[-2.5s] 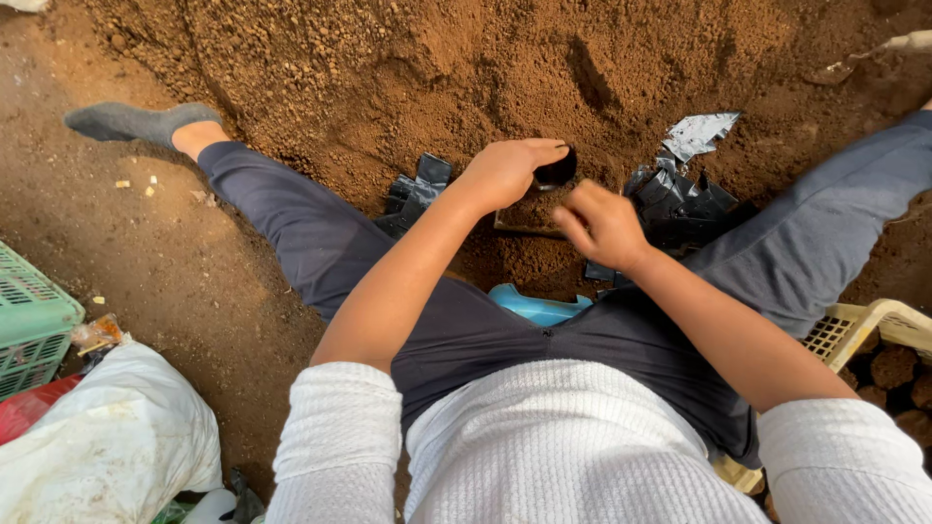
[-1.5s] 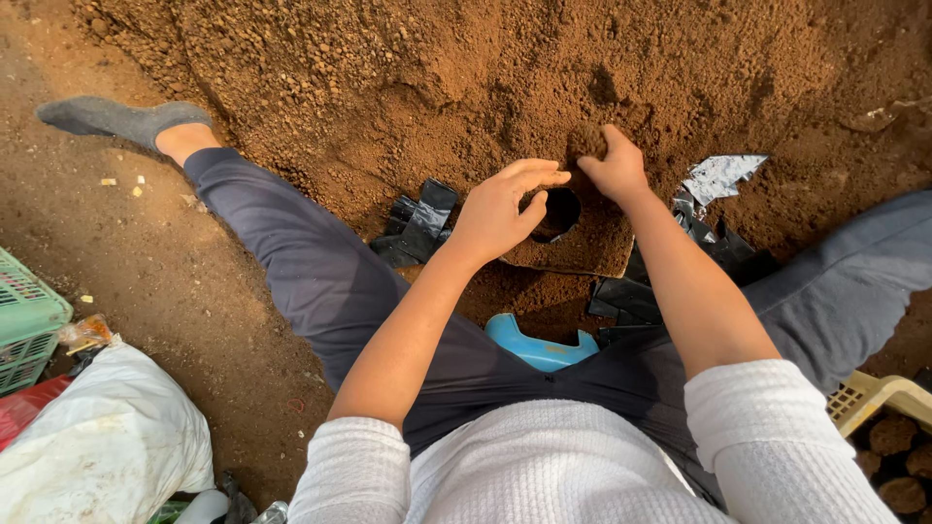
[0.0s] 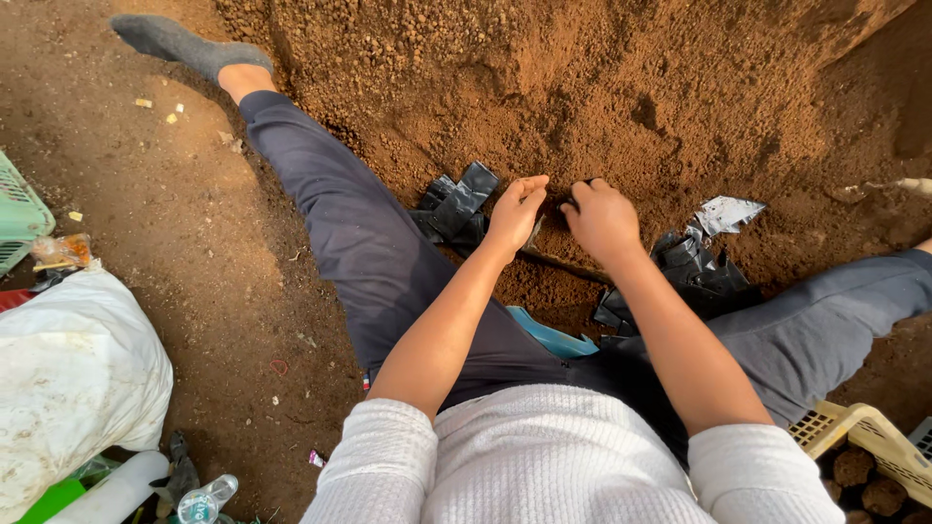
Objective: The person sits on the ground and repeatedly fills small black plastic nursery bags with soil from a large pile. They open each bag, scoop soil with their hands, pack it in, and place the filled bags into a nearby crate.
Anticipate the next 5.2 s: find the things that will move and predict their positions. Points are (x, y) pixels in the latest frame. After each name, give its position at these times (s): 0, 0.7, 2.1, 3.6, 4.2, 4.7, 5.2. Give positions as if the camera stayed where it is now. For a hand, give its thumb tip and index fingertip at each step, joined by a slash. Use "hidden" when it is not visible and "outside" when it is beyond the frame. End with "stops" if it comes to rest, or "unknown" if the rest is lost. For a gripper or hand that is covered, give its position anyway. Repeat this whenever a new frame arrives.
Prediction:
black plastic nursery bag: (553, 211) (574, 216) (604, 218) (648, 189) (634, 194) (631, 196) (622, 204)
left hand: (546, 182)/(550, 171) (524, 164)/(575, 178) (541, 171)/(601, 178) (646, 172)/(640, 178) (617, 203)/(611, 192) (615, 207)/(591, 203) (611, 209)/(590, 203)
right hand: (561, 208)/(583, 200) (587, 209)/(581, 209) (611, 207)/(615, 209) (751, 121)/(711, 114) (695, 125)/(683, 133) (683, 155)/(694, 150) (639, 242)/(654, 232)

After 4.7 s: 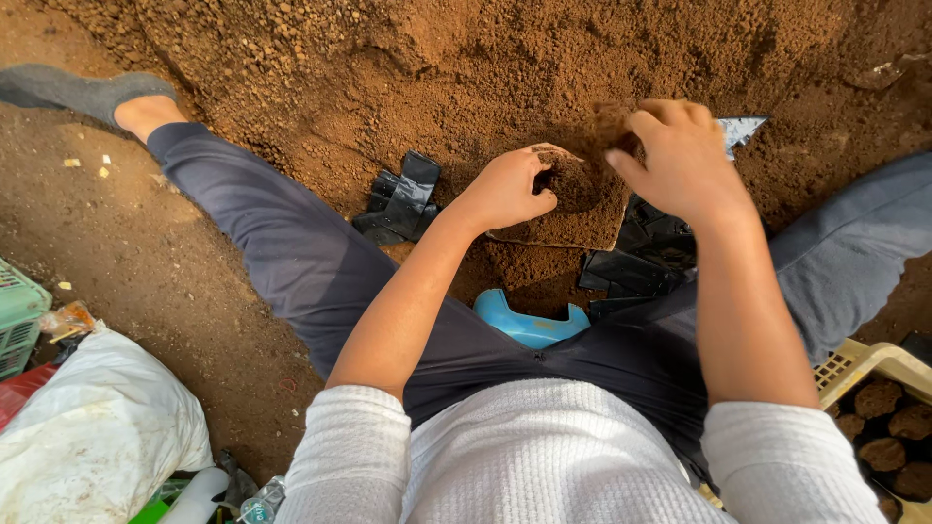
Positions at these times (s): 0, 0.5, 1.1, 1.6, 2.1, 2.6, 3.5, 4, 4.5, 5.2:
black plastic nursery bag: (568, 182) (564, 187) (556, 186) (557, 194) (562, 193) (563, 196) (540, 186) (546, 166) (559, 178) (528, 208)
left hand: (551, 199)/(525, 198) (550, 198)/(529, 192) (550, 186)/(550, 152) (544, 199)/(535, 219) (560, 210)/(566, 232) (545, 197)/(524, 210) (524, 175)/(508, 201) (518, 160)/(511, 160) (542, 191)/(552, 161) (512, 212)/(509, 198)
right hand: (609, 136)/(624, 122) (589, 229)/(608, 211) (575, 234)/(573, 192) (563, 252)/(566, 228) (598, 237)/(581, 211) (592, 206)/(605, 202) (566, 182)/(583, 197) (541, 93)/(580, 59) (630, 76)/(610, 101) (545, 191)/(560, 201)

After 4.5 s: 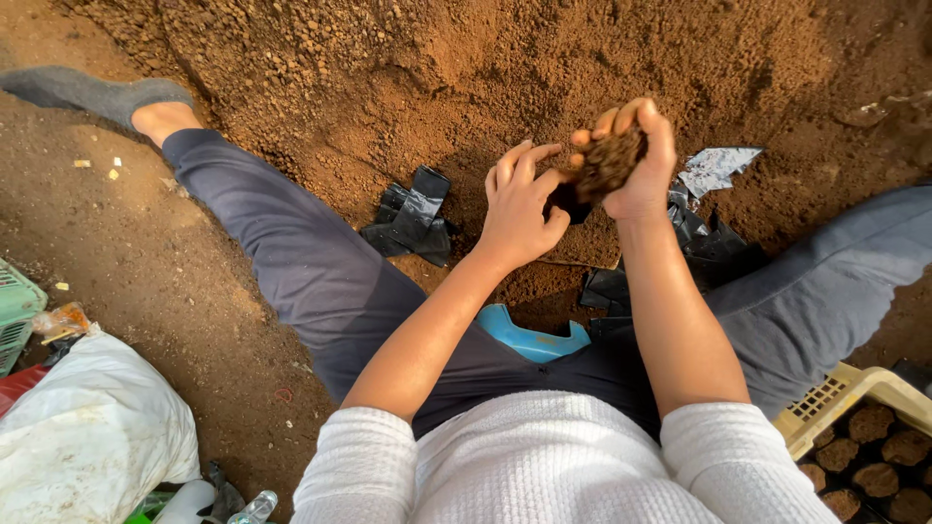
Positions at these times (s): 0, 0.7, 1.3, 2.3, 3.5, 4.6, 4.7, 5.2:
black plastic nursery bag: (571, 201) (535, 244) (557, 238) (553, 236) (578, 256) outside outside outside
left hand: (553, 213)/(564, 185) (524, 232)/(520, 219) (536, 215)/(527, 220) (529, 227)/(520, 242) (547, 242)/(523, 255) outside/(821, 516) outside/(825, 519) outside/(823, 520)
right hand: (643, 109)/(623, 131) (558, 214)/(571, 223) (580, 218)/(595, 230) (590, 218)/(595, 233) (586, 244)/(593, 248) outside outside outside

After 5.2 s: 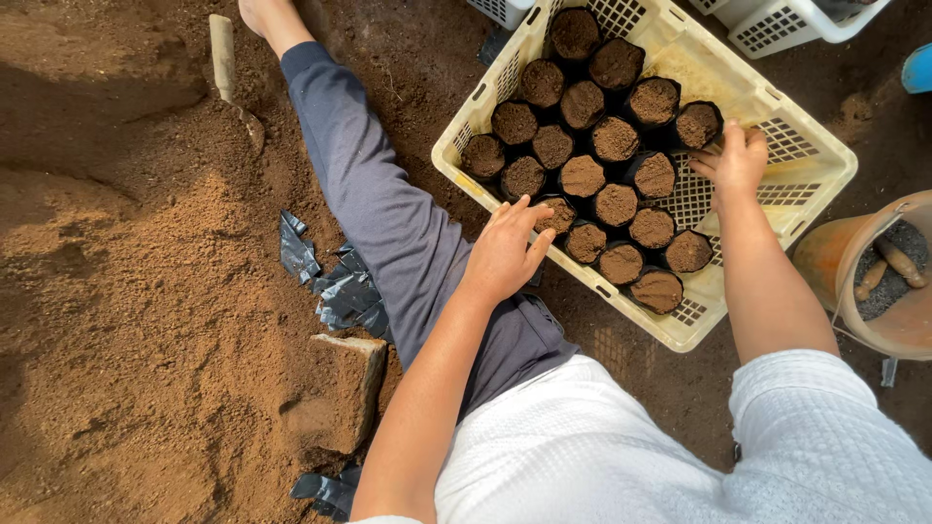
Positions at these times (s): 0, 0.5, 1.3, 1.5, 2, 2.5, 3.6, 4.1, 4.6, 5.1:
black plastic nursery bag: (693, 127) (636, 161) hidden hidden hidden hidden hidden hidden hidden hidden
black plastic nursery bag: hidden hidden hidden (290, 309) (252, 392) (223, 451) (186, 498) (187, 505) (185, 507) (200, 501)
left hand: (552, 231)/(546, 212) (438, 226)/(444, 207) (304, 378)/(308, 364) (301, 377)/(303, 361) (239, 421)/(230, 404) (203, 468)/(215, 470) (212, 498)/outside (205, 496)/outside (185, 515)/outside (203, 504)/outside
right hand: (733, 103)/(734, 114) (498, 143)/(495, 155) (291, 309)/(278, 297) (286, 306)/(277, 299) (244, 355)/(248, 350) (224, 433)/(237, 428) (205, 476)/(173, 485) (186, 480)/(177, 486) (191, 469)/(171, 463) (192, 475)/(190, 470)

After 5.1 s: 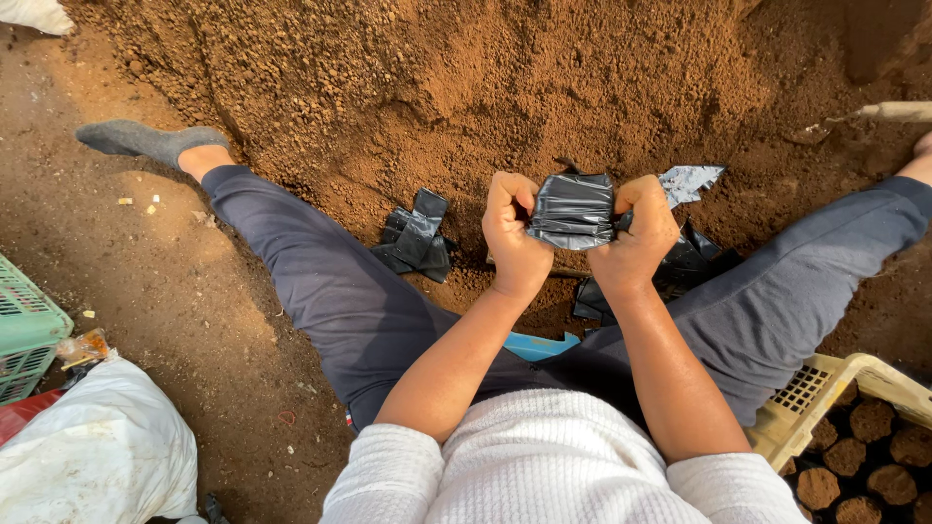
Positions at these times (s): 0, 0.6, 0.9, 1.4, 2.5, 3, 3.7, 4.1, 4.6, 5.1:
black plastic nursery bag: (572, 208) (573, 198) (586, 171) (579, 175) (562, 177) (552, 172) (511, 150) (479, 126) (483, 115) (514, 121)
left hand: (559, 205)/(533, 204) (554, 199)/(536, 199) (571, 196)/(557, 178) (553, 181)/(540, 173) (542, 183)/(520, 176) (529, 179)/(513, 170) (490, 154)/(492, 139) (462, 130)/(475, 112) (471, 124)/(481, 99) (500, 139)/(507, 106)
right hand: (594, 194)/(623, 205) (589, 194)/(616, 199) (591, 189)/(605, 181) (608, 176)/(625, 171) (583, 175)/(608, 183) (580, 173)/(600, 179) (622, 106)/(610, 124) (587, 52)/(578, 78) (577, 65)/(544, 77) (530, 116)/(522, 91)

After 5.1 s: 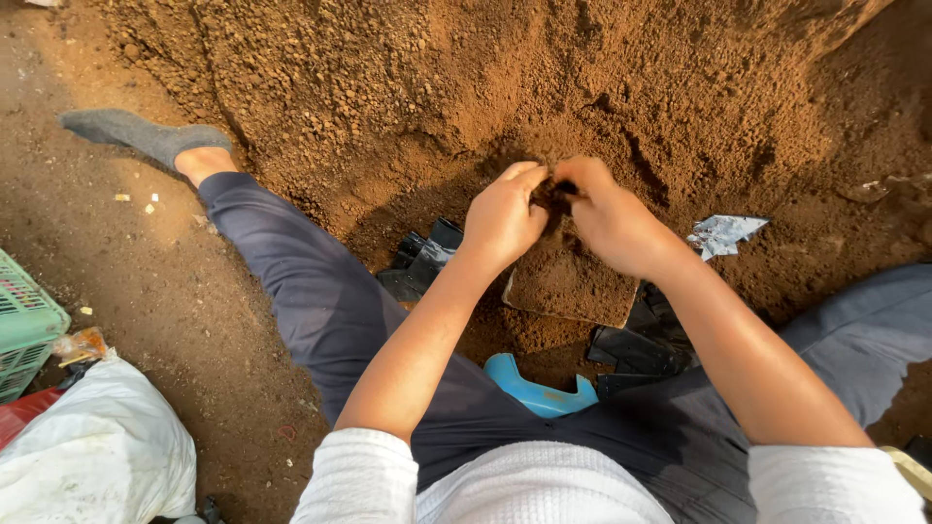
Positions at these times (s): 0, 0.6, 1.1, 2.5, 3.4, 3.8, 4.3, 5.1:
black plastic nursery bag: (552, 199) (573, 271) (561, 297) (556, 264) (547, 262) (531, 268) (552, 297) (534, 336)
left hand: (533, 213)/(545, 175) (548, 271)/(557, 270) (541, 301)/(550, 297) (537, 261)/(561, 249) (526, 254)/(546, 232) (484, 231)/(500, 219) (495, 262)/(537, 262) (459, 287)/(525, 301)
right hand: (573, 203)/(566, 170) (579, 306)/(575, 298) (578, 335)/(551, 319) (604, 169)/(590, 173) (592, 193)/(587, 202) (520, 272)/(547, 260) (548, 292)/(555, 290) (534, 357)/(550, 347)

